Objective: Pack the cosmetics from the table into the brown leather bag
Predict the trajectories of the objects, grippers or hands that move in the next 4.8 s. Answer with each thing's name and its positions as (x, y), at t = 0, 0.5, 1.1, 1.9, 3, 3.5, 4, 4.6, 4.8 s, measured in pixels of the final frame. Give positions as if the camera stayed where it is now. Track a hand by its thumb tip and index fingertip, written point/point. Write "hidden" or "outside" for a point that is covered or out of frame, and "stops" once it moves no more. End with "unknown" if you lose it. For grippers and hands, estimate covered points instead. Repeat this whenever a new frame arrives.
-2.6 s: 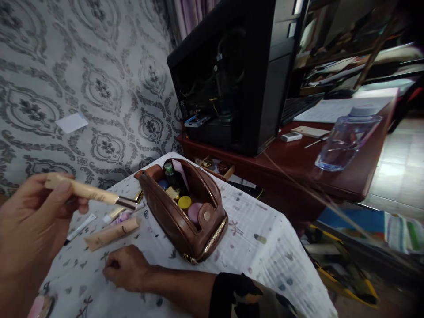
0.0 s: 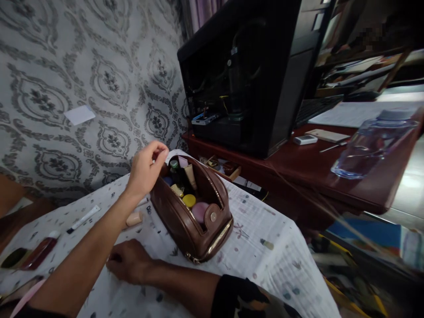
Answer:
slim white tube with pink print: (137, 203) (137, 203) (137, 203) (137, 203) (122, 202) (110, 244) (97, 282) (98, 287) (100, 290)
left hand: (167, 152)/(167, 156) (89, 224)/(93, 218) (98, 217)/(95, 211) (104, 201)/(104, 194) (119, 207)/(122, 203) (111, 257)/(109, 237) (96, 289)/(98, 275) (86, 293)/(90, 295) (85, 284)/(83, 301)
right hand: (105, 266)/(107, 269) (120, 241)/(116, 248) (123, 238)/(118, 240) (124, 239)/(118, 240) (127, 238)/(120, 236) (124, 238)/(119, 236) (98, 288)/(100, 277) (104, 291)/(109, 290) (105, 293)/(108, 288)

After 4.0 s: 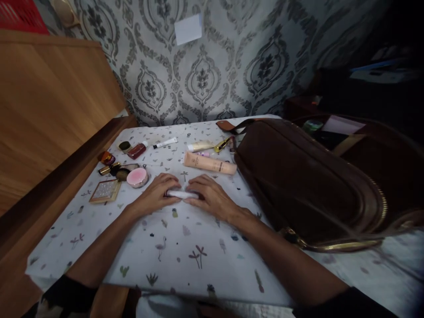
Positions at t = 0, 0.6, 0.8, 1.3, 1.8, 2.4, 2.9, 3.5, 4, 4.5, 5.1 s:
slim white tube with pink print: (182, 194) (186, 198) (186, 201) (186, 196) (187, 195) (187, 195) (187, 196) (185, 193) (188, 187) (199, 173) (209, 160)
left hand: (180, 198)/(181, 190) (186, 198)/(184, 200) (184, 191)/(178, 201) (186, 195)/(180, 200) (187, 198)/(185, 196) (187, 197)/(182, 200) (187, 197)/(184, 198) (186, 192)/(184, 189) (190, 185)/(181, 181) (204, 165)/(194, 162) (226, 151)/(208, 147)
right hand: (185, 199)/(185, 193) (185, 203)/(188, 205) (184, 204)/(186, 203) (188, 199)/(191, 204) (192, 197)/(193, 199) (191, 198)/(191, 201) (190, 199)/(191, 203) (190, 201)/(187, 197) (191, 196)/(190, 192) (198, 182)/(194, 178) (207, 174)/(203, 170)

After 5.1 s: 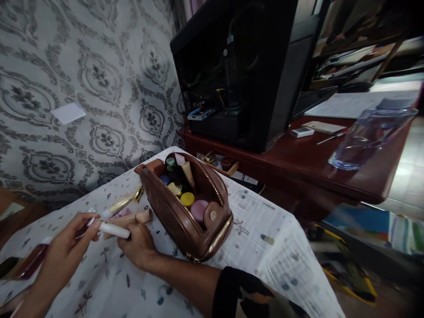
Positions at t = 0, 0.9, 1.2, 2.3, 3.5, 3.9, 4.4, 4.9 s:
slim white tube with pink print: (109, 229) (138, 179) (152, 155) (162, 158) (164, 169) hidden hidden hidden
white tube with black cap: (79, 222) (79, 222) (79, 222) (79, 222) (79, 222) (86, 214) (92, 227) (101, 252)

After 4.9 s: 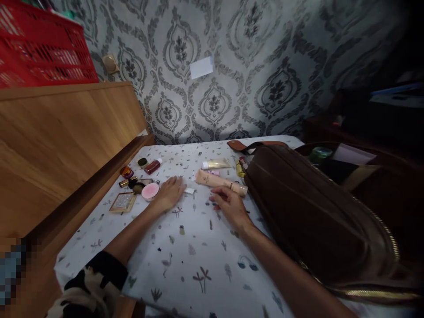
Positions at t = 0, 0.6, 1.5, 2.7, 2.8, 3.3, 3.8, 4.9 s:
white tube with black cap: (186, 190) (192, 208) (198, 206) (197, 201) stops
left hand: (184, 186)/(182, 181) (193, 217)/(196, 208) (191, 212)/(194, 203) (190, 209)/(190, 207) stops
right hand: (211, 195)/(210, 192) (200, 206)/(198, 204) (200, 210)/(200, 209) (207, 186)/(214, 194) (207, 187)/(212, 194) (209, 186)/(211, 189) (210, 188)/(209, 184) (209, 191)/(208, 187)

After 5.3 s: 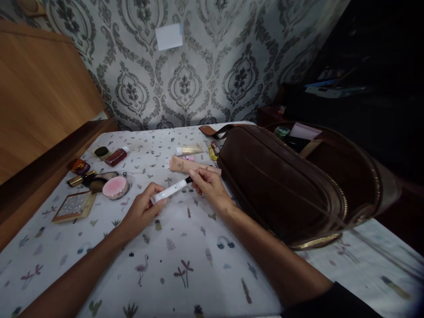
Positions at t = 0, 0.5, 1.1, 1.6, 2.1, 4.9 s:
white tube with black cap: (171, 190) (172, 190) (171, 189) (171, 189) (172, 191) (373, 54)
left hand: (168, 198)/(165, 197) (167, 198)/(164, 196) (167, 197)/(165, 196) (167, 198)/(165, 197) (165, 200)/(164, 197) (344, 53)/(307, 61)
right hand: (187, 169)/(192, 182) (189, 168)/(195, 184) (189, 167)/(190, 180) (186, 171)/(193, 182) (185, 175)/(194, 185) (361, 67)/(368, 35)

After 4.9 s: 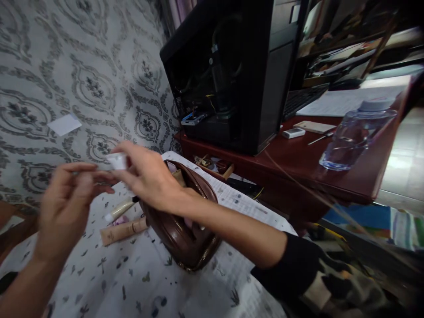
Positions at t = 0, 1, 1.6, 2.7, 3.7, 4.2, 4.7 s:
white tube with black cap: (118, 161) (170, 182) (177, 186) (182, 188) (179, 192) stops
left hand: (92, 174)/(99, 167) (147, 226)/(158, 210) (150, 227)/(157, 209) (150, 227)/(156, 210) (151, 227)/(157, 209) (153, 227)/(155, 203) (144, 227)/(136, 201)
right hand: (113, 170)/(107, 157) (166, 177)/(163, 181) (170, 181)/(169, 184) (178, 177)/(174, 180) (171, 181)/(175, 187) (132, 231)/(158, 239) (141, 281)/(146, 298)

